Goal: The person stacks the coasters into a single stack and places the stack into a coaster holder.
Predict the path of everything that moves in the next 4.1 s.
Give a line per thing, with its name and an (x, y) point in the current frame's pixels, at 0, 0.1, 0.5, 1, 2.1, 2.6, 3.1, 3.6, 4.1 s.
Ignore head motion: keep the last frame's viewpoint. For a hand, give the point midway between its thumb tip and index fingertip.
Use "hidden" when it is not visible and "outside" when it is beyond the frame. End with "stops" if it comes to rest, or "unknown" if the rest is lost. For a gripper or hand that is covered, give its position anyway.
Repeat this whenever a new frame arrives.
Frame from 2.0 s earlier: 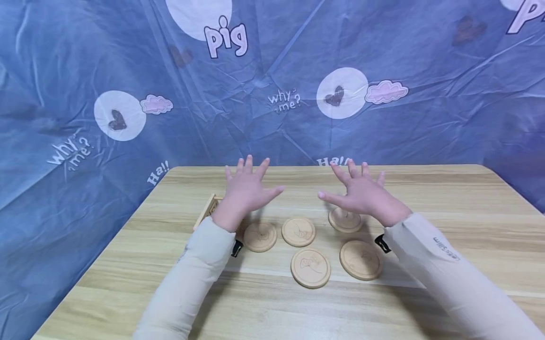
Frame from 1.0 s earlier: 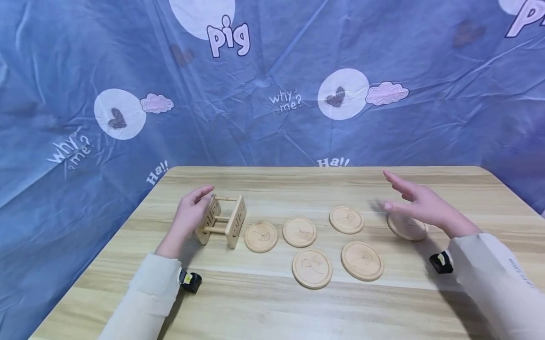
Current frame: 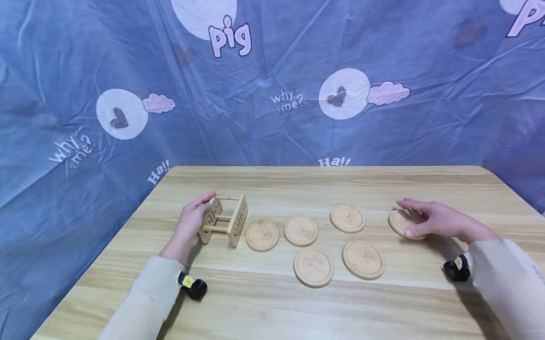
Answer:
round wooden coaster: (408, 224) (408, 224) (407, 223) (407, 223) (369, 213) (339, 205) (306, 208) (282, 219) (267, 226)
right hand: (411, 219) (411, 221) (408, 226) (408, 226) (371, 216) (340, 207) (307, 211) (284, 225) (273, 235)

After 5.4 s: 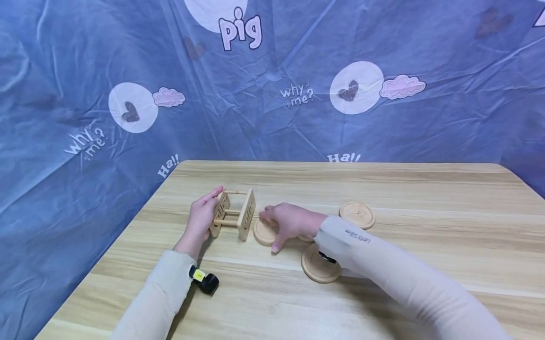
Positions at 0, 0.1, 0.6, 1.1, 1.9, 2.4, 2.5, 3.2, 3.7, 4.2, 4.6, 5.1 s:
round wooden coaster: (357, 215) (357, 215) (357, 215) (357, 215) (357, 215) (356, 214) (357, 214) (355, 214) (346, 214) (329, 215) (313, 217) (297, 220)
right hand: (271, 233) (272, 229) (298, 205) (333, 200) (353, 212) (353, 216) (353, 217) (350, 216) (342, 214) (326, 214) (310, 217) (294, 220)

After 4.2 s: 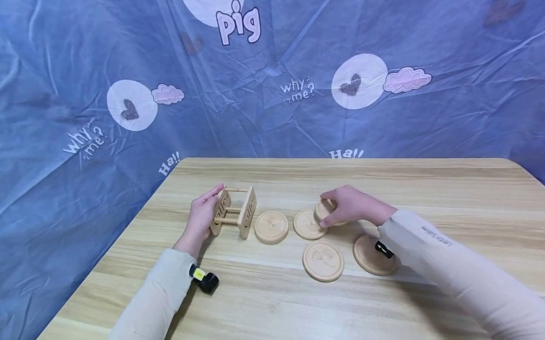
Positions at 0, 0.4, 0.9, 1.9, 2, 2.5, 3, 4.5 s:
round wooden coaster: (330, 213) (314, 215) (298, 218) (274, 222) stops
right hand: (328, 212) (311, 214) (295, 218) (270, 225) (269, 226) (267, 232) (267, 218) (361, 217)

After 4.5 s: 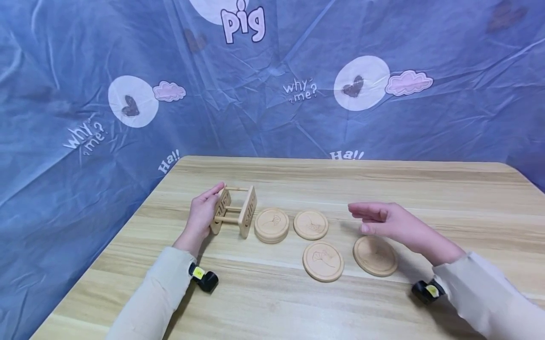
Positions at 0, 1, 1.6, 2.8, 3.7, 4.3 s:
round wooden coaster: (376, 255) (374, 255) (374, 255) (363, 242) (328, 225) (302, 224)
right hand: (362, 218) (379, 253) (376, 257) (365, 245) (332, 229) (305, 226)

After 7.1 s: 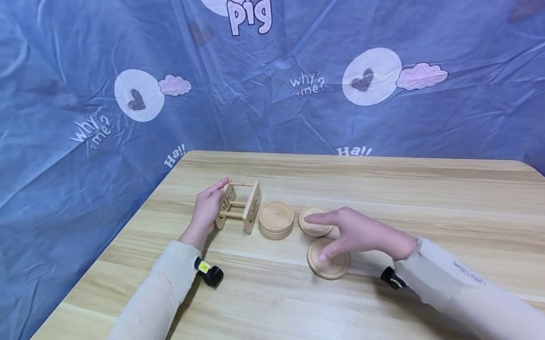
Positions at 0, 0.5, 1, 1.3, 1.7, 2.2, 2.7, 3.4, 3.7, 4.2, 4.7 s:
round wooden coaster: (328, 259) (328, 259) (328, 258) (328, 258) (328, 258) (324, 257) (318, 246) (312, 230) (301, 221) (285, 217) (276, 216)
right hand: (318, 240) (329, 258) (331, 261) (332, 263) (334, 265) (330, 262) (326, 252) (319, 234) (306, 224) (288, 220) (279, 219)

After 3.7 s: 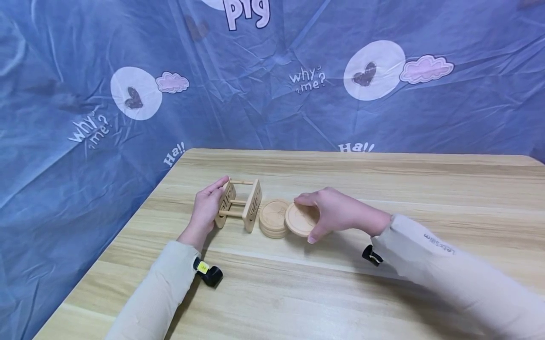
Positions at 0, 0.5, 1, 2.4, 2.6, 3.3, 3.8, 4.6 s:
round wooden coaster: (303, 218) (286, 215) (277, 214) stops
right hand: (308, 222) (290, 217) (281, 217) (285, 213) (294, 213) (315, 222) stops

